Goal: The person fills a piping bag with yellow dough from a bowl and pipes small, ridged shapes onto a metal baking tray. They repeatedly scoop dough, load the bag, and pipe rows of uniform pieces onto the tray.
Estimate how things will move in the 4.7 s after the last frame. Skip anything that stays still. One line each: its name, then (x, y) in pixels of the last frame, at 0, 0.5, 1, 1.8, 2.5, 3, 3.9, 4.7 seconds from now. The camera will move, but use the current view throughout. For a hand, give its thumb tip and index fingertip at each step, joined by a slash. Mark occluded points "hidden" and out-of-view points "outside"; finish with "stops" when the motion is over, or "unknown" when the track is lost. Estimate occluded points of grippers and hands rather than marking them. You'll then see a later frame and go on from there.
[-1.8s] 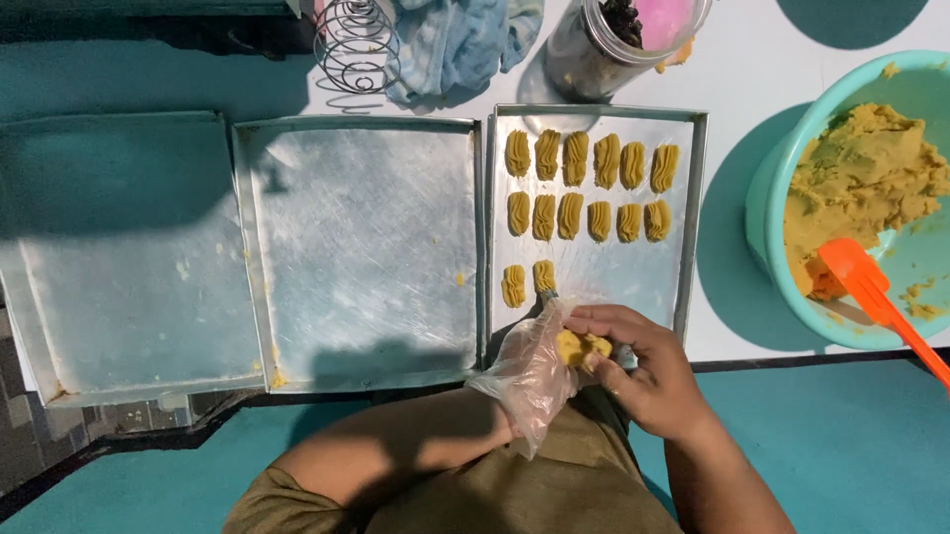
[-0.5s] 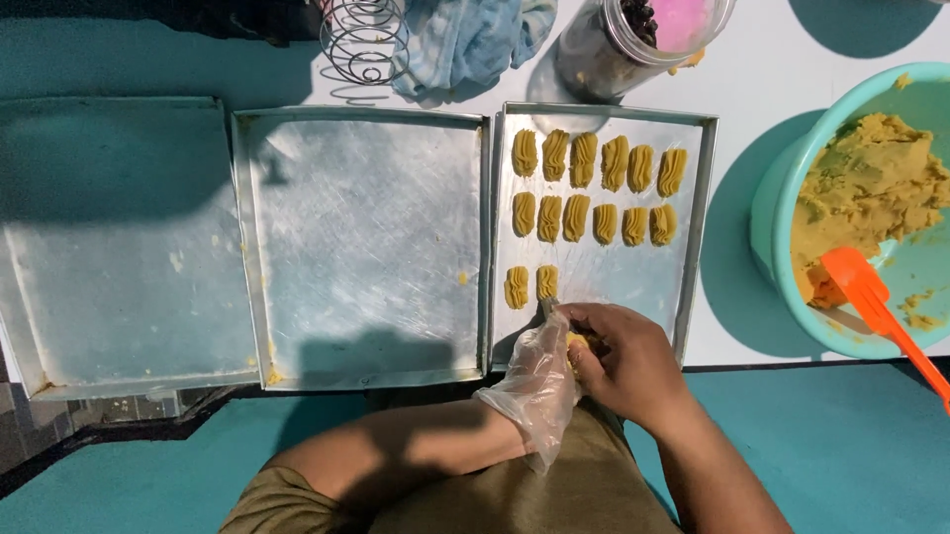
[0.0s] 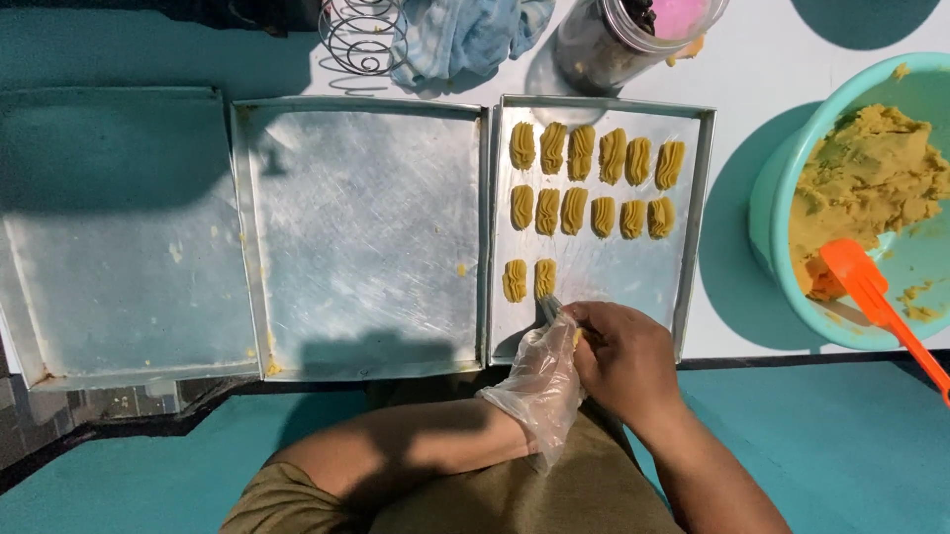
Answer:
metal piping nozzle filled with yellow dough: (558, 320) (555, 315) (557, 327) (548, 354) (557, 385) (493, 363) (400, 335) (396, 345)
left hand: (573, 320)/(581, 334) (556, 333)/(563, 327) (569, 329)/(580, 327) (567, 355)/(577, 357) (529, 415)/(545, 379) (466, 389)/(474, 364) (427, 355)/(400, 335) (435, 364)/(407, 357)
right hand: (575, 330)/(569, 311) (579, 339)/(559, 314) (569, 343)/(565, 336) (574, 406)/(559, 354) (590, 398)/(557, 369) (592, 331)/(581, 306) (561, 345)/(553, 323) (546, 321)/(569, 326)

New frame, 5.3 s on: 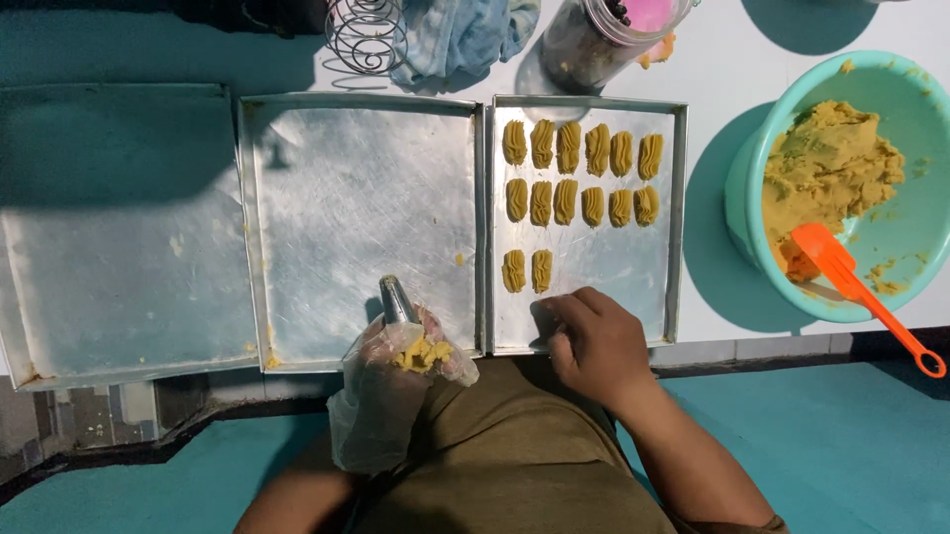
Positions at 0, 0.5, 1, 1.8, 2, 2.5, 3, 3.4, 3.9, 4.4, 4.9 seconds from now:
metal piping nozzle filled with yellow dough: (404, 319) (406, 318) (408, 319) (422, 326) (465, 299) (542, 273) (546, 270) (440, 273) (379, 300) (370, 307) (368, 300)
left hand: (434, 330)/(421, 319) (434, 344)/(416, 318) (434, 335)/(422, 322) (395, 329)/(433, 319) (456, 314)/(499, 306) (548, 303)/(561, 262) (538, 298)/(547, 276) (435, 296)/(450, 259) (381, 326)/(404, 292) (366, 326)/(395, 295) (368, 317)/(396, 285)
right hand: (565, 335)/(546, 305) (571, 336)/(550, 304) (574, 324)/(560, 290) (574, 332)/(574, 315) (572, 343)/(570, 316) (614, 321)/(622, 255) (602, 331)/(587, 275) (648, 287)/(645, 266) (570, 320)/(570, 308) (633, 297)/(632, 287) (785, 243)/(776, 252)

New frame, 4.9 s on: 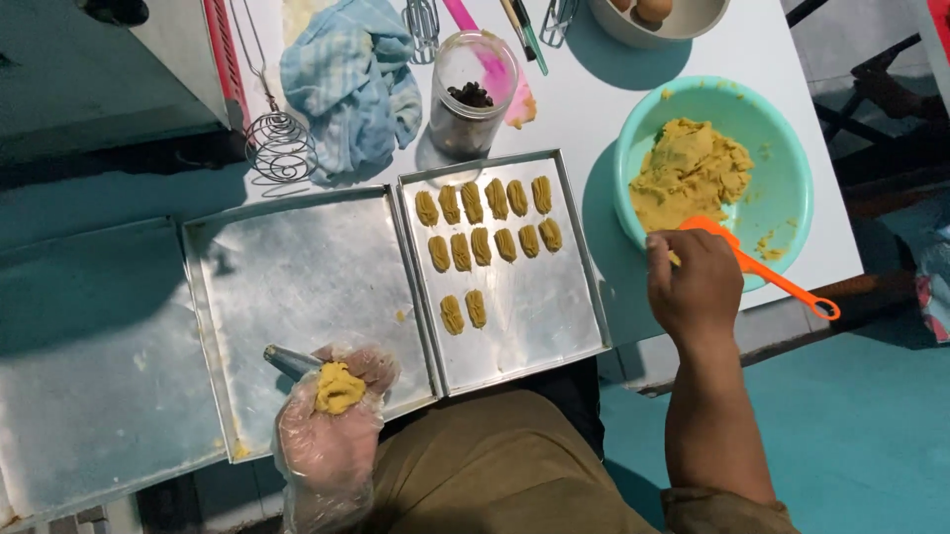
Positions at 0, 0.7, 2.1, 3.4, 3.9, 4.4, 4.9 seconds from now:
metal piping nozzle filled with yellow dough: (307, 371) (277, 374) (300, 362) (497, 311) (509, 328) (490, 330) (493, 348)
left hand: (309, 386)/(333, 353) (274, 391)/(290, 348) (287, 375)/(323, 344) (490, 324)/(506, 293) (480, 295)/(498, 272) (466, 291)/(502, 284) (485, 297)/(520, 315)
right hand: (656, 240)/(656, 249) (462, 325)/(460, 314) (655, 235)/(671, 264) (516, 361)/(529, 303) (535, 347)/(533, 295) (505, 338)/(501, 323) (497, 343)/(530, 317)

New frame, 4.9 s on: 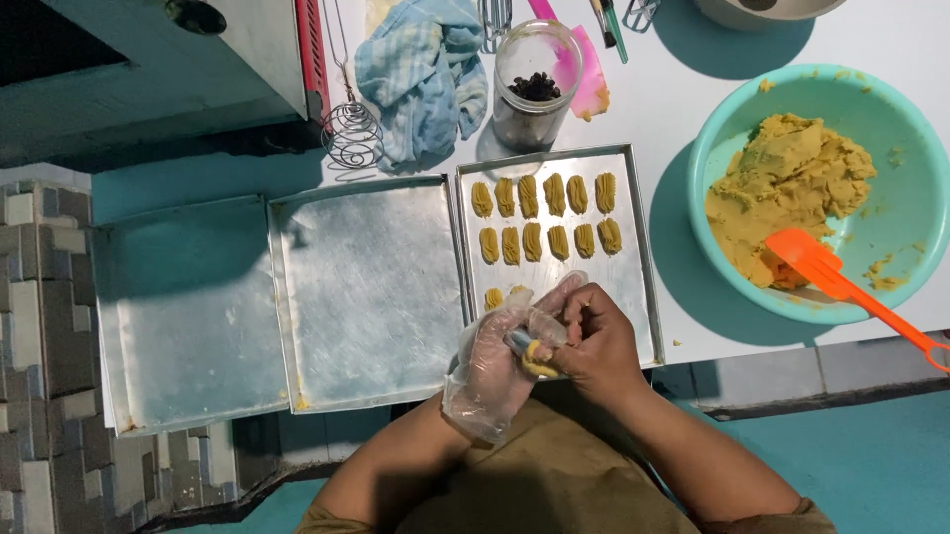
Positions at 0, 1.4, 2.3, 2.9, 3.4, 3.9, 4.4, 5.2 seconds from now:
left hand: (523, 295)/(556, 318) (515, 343)/(527, 316) (526, 298)/(535, 303) (537, 303)/(556, 313) (527, 302)/(542, 313) (522, 306)/(550, 315) (497, 292)/(520, 282) (503, 314)/(570, 334)
right hand: (533, 342)/(572, 321) (540, 386)/(539, 334) (518, 361)/(543, 281) (525, 389)/(546, 297) (544, 328)/(547, 292) (523, 352)/(545, 289) (533, 388)/(547, 347) (552, 367)/(568, 357)

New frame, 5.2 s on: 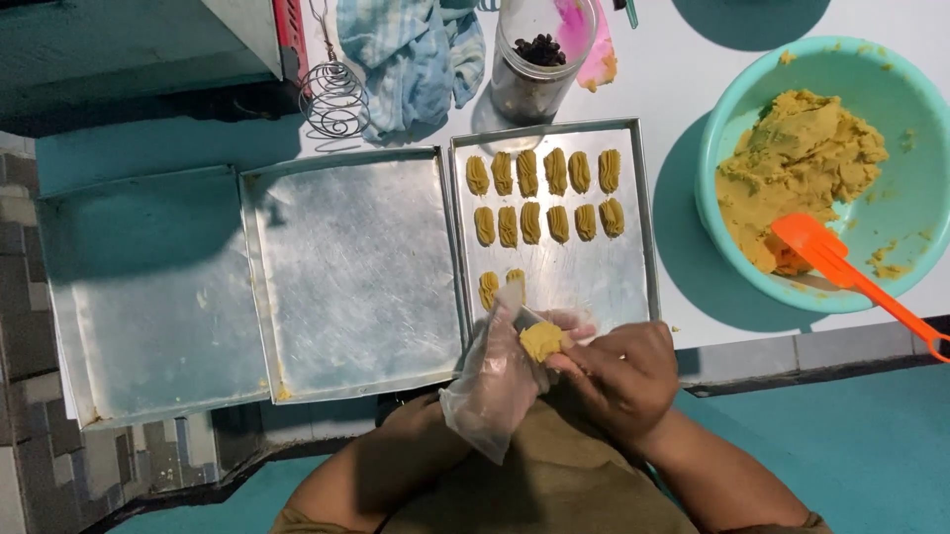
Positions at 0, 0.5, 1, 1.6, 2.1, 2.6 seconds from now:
metal piping nozzle filled with yellow dough: (534, 332) (416, 319) (432, 325) (542, 335) (556, 304) (555, 343)
left hand: (500, 306)/(570, 327) (402, 293)/(436, 282) (425, 299)/(450, 294) (519, 318)/(553, 300) (553, 317)/(558, 286) (571, 353)/(564, 319)
right hand: (552, 363)/(570, 353) (557, 382)/(558, 355) (561, 364)/(561, 355) (600, 371)/(609, 325) (568, 345)/(581, 297) (555, 383)/(569, 331)

